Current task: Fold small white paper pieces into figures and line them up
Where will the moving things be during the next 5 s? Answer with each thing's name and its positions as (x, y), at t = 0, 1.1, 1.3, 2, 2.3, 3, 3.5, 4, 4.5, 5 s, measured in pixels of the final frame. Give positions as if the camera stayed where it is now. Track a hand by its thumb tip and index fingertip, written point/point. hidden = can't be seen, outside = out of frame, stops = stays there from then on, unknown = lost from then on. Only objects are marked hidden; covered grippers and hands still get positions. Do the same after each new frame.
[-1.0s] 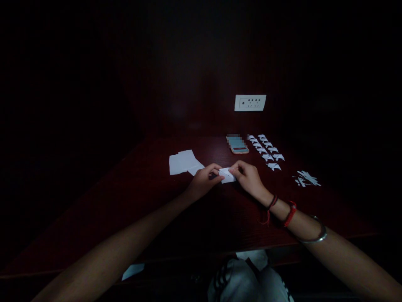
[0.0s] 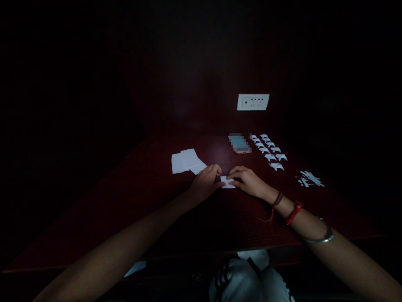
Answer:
left hand: (225, 184)/(222, 176) (223, 189)/(230, 189) (223, 189)/(229, 190) (224, 190)/(231, 187) (224, 189)/(233, 183) stops
right hand: (231, 183)/(225, 179) (236, 187)/(229, 184) (237, 188)/(229, 186) (236, 179)/(234, 182) (237, 180)/(236, 182) (234, 178)/(234, 181) (234, 178)/(234, 181) (234, 178)/(234, 180) (239, 183)/(232, 184) (241, 185)/(232, 186)

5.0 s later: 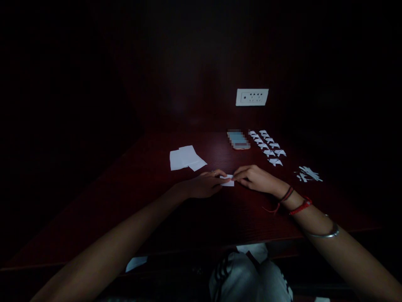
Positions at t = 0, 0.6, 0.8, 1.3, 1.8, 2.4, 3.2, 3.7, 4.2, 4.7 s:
left hand: (221, 188)/(233, 181) (220, 185)/(233, 182) (219, 184)/(232, 182) (219, 184)/(231, 182) (212, 181)/(230, 182) (211, 183)/(232, 183) (207, 184)/(230, 182) (211, 185)/(232, 182) (208, 186)/(232, 182) (205, 183)/(230, 183)
right hand: (240, 181)/(230, 182) (240, 181)/(230, 181) (240, 182)/(229, 182) (241, 182)/(232, 184) (238, 175)/(231, 172) (234, 180)/(230, 177) (240, 183)/(236, 187) (242, 187)/(236, 189) (241, 183)/(232, 183) (241, 184)/(234, 187)

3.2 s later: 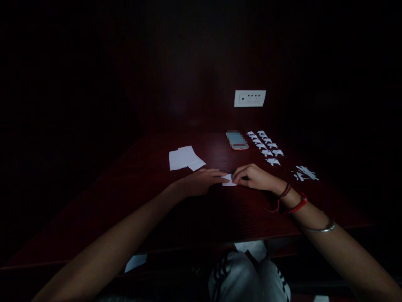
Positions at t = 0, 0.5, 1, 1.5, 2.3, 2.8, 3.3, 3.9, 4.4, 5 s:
left hand: (206, 183)/(229, 182) (210, 185)/(230, 181) (207, 185)/(230, 181) (204, 182)/(229, 182) (209, 181)/(229, 181) (207, 179)/(228, 180) (215, 181)/(232, 177) (215, 185)/(232, 181) (217, 185)/(233, 182) (211, 184)/(231, 181)
right hand: (238, 182)/(234, 186) (240, 185)/(235, 188) (240, 182)/(231, 182) (240, 183)/(232, 185) (237, 178)/(230, 177) (238, 178)/(232, 176) (232, 171)/(232, 173) (232, 170)/(231, 172) (231, 170)/(230, 172) (236, 175)/(230, 177)

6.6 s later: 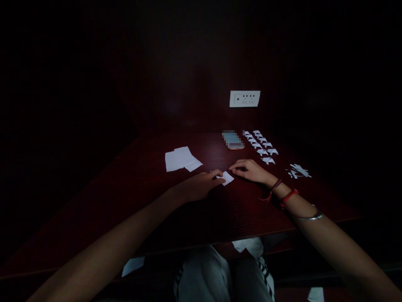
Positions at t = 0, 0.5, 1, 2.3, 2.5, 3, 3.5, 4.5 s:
right hand: (234, 172)/(228, 170) (231, 176)/(230, 174) (231, 176)/(231, 174) (233, 175)/(233, 173) (233, 176)/(233, 174) (233, 175)/(232, 174) (232, 176)/(232, 177) (233, 180)/(228, 180)

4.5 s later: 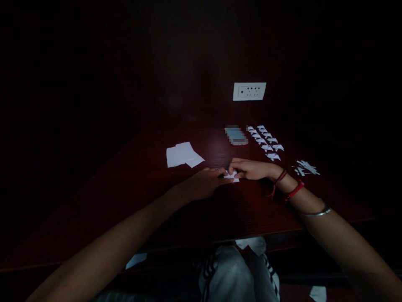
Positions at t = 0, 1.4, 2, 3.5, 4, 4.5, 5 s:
right hand: (237, 177)/(231, 177) (237, 172)/(230, 173) (238, 176)/(232, 174) (244, 179)/(237, 182) (240, 178)/(235, 179) (241, 174)/(240, 178) (239, 173)/(239, 176)

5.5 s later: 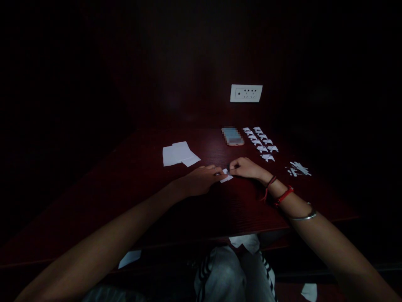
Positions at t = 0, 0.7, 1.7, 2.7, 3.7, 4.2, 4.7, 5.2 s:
right hand: (231, 172)/(232, 175) (237, 175)/(229, 179) (241, 171)/(232, 174) (231, 176)/(229, 176) (232, 178)/(229, 180) (233, 178)/(229, 181) (234, 178)/(227, 180) (237, 180)/(233, 183)

